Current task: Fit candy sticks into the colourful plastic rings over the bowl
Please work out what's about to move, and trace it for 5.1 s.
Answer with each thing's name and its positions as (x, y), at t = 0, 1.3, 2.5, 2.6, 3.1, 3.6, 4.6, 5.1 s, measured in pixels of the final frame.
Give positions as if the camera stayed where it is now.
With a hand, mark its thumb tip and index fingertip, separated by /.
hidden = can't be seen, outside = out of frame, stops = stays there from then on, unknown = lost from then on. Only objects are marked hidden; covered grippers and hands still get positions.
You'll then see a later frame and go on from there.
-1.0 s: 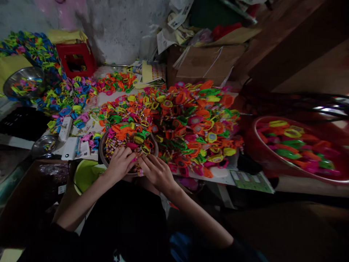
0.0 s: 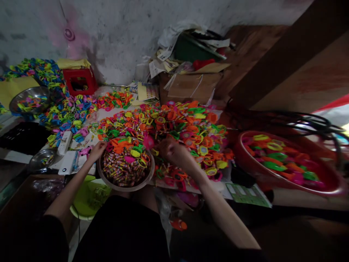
orange plastic ring: hidden (131, 162) (134, 172) (134, 173) (132, 187) (133, 184) hidden hidden
bunch of candy sticks: (165, 151) (155, 168) (144, 187) (143, 189) (144, 196) (146, 191) hidden (177, 155)
left hand: (109, 145)/(108, 145) (134, 164)/(137, 157) (135, 176)/(139, 172) (135, 177)/(139, 174) (134, 190)/(133, 187) (137, 185)/(136, 181) (107, 149)/(108, 149) (110, 146)/(112, 143)
right hand: (171, 138)/(171, 136) (148, 171)/(147, 162) (144, 182)/(142, 182) (143, 184)/(142, 184) (143, 195)/(140, 190) (147, 190)/(144, 186) unknown

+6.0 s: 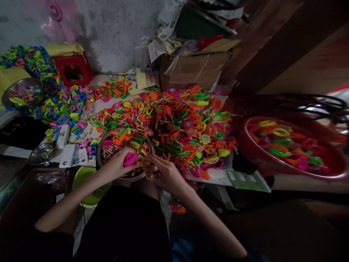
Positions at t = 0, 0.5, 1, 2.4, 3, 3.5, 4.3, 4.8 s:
pink plastic ring: (130, 159) (132, 161) (134, 162) (130, 175) (130, 169) (130, 166) (128, 175) (135, 181)
bunch of candy sticks: (151, 170) (155, 169) (155, 168) (150, 177) (140, 169) (145, 169) (150, 183) (154, 187)
left hand: (137, 165)/(136, 155) (138, 167)/(140, 160) (136, 170)/(139, 157) (140, 180)/(133, 169) unknown
right hand: (150, 173)/(141, 163) (149, 171)/(143, 160) (147, 170)/(143, 159) (146, 179)/(140, 171) (144, 172)/(137, 161) (147, 175)/(142, 162) (148, 184)/(142, 176) (153, 186)/(146, 180)

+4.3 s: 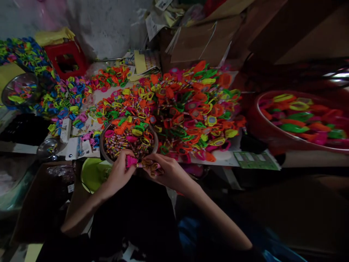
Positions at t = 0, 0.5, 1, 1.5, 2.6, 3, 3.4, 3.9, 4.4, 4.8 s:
pink plastic ring: (130, 162) (137, 167) (142, 172) (140, 173) (134, 180) (148, 133) hidden hidden hidden hidden
pink plastic ring: hidden hidden hidden hidden hidden hidden hidden (128, 155) (134, 165) (133, 167)
bunch of candy sticks: (152, 168) (157, 171) (161, 175) (160, 175) (148, 182) (176, 140) (172, 145) (159, 150) (159, 164) (155, 169)
left hand: (131, 163)/(134, 157) (143, 171)/(142, 163) (145, 172)/(144, 166) (145, 171)/(143, 167) (135, 182)/(135, 172) (105, 144)/(105, 141) (105, 138)/(106, 136) (133, 156)/(133, 156) (144, 167)/(139, 160) (143, 168)/(142, 165)
right hand: (151, 169)/(144, 161) (155, 171)/(148, 165) (163, 175)/(153, 169) (161, 174)/(153, 169) (151, 184)/(147, 181) (174, 140)/(176, 143) (164, 146)/(170, 142) (146, 157)/(149, 151) (152, 168)/(149, 159) (152, 172)/(148, 165)

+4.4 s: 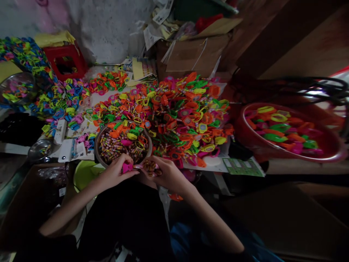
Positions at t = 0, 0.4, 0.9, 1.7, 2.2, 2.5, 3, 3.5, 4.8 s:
pink plastic ring: (128, 168) (127, 171) (128, 169) (131, 174) (128, 176) (126, 173) (162, 109) hidden hidden
orange plastic ring: hidden hidden hidden hidden hidden hidden hidden (114, 137) (127, 161)
bunch of candy sticks: (151, 168) (147, 173) (149, 176) (150, 178) (147, 180) (142, 174) (215, 128) (161, 152) (142, 172)
left hand: (137, 171)/(132, 164) (136, 172)/(135, 169) (133, 171)/(135, 165) (136, 174)/(135, 170) (131, 176)/(131, 174) (132, 176)/(130, 173) (113, 136)/(112, 133) (116, 139)/(114, 138) (131, 163)/(131, 155)
right hand: (145, 172)/(142, 163) (144, 175)/(141, 169) (147, 175)/(141, 169) (147, 176)/(142, 172) (145, 180)/(138, 173) (142, 175)/(137, 170) (194, 127)/(197, 132) (153, 156)/(155, 155) (142, 169)/(135, 159)

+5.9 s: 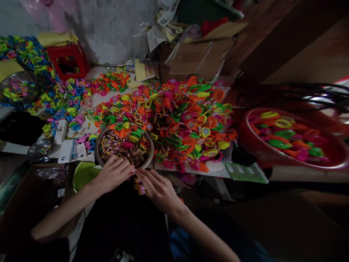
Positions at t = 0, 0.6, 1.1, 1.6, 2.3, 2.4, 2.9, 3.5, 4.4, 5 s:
orange plastic ring: (131, 170) (128, 189) (197, 80) hidden hidden hidden hidden hidden hidden hidden
pink plastic ring: (128, 145) (128, 145) (128, 145) (137, 151) (139, 159) (139, 158) (137, 160) (136, 161) (131, 198) hidden
bunch of candy sticks: (141, 187) (142, 189) (229, 134) (164, 157) (154, 165) (153, 166) (148, 167) (147, 170) (146, 187) (187, 138)
left hand: (132, 171)/(132, 168) (134, 196)/(132, 186) (131, 147)/(130, 143) (141, 156)/(138, 152) (143, 163)/(143, 154) (142, 163)/(144, 154) (139, 162)/(141, 154) (138, 163)/(139, 160) (130, 172)/(130, 168) (124, 129)/(120, 130)
right hand: (143, 181)/(135, 172) (145, 191)/(141, 191) (210, 130)/(215, 127) (158, 158)/(159, 159) (153, 165)/(146, 157) (155, 166)/(145, 157) (149, 166)/(142, 158) (145, 169)/(140, 162) (146, 191)/(146, 191) (176, 137)/(182, 137)

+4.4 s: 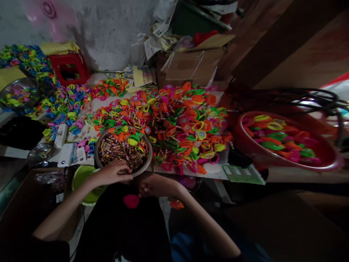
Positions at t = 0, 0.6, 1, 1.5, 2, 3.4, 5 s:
orange plastic ring: hidden (122, 136) (118, 138) (127, 155) (131, 161) (133, 172) (203, 52)
bunch of candy sticks: (145, 189) (184, 141) (164, 153) (151, 160) (146, 166) (146, 174) (207, 132)
left hand: (129, 174)/(130, 171) (123, 132)/(120, 134) (117, 133)/(115, 133) (135, 158)/(131, 154) (137, 163)/(137, 155) (138, 175)/(135, 170) (111, 142)/(112, 139)
right hand: (145, 194)/(146, 194) (173, 140)/(179, 140) (159, 152)/(160, 152) (144, 161)/(143, 157) (146, 167)/(138, 160) (143, 176)/(142, 175) (193, 126)/(197, 126)

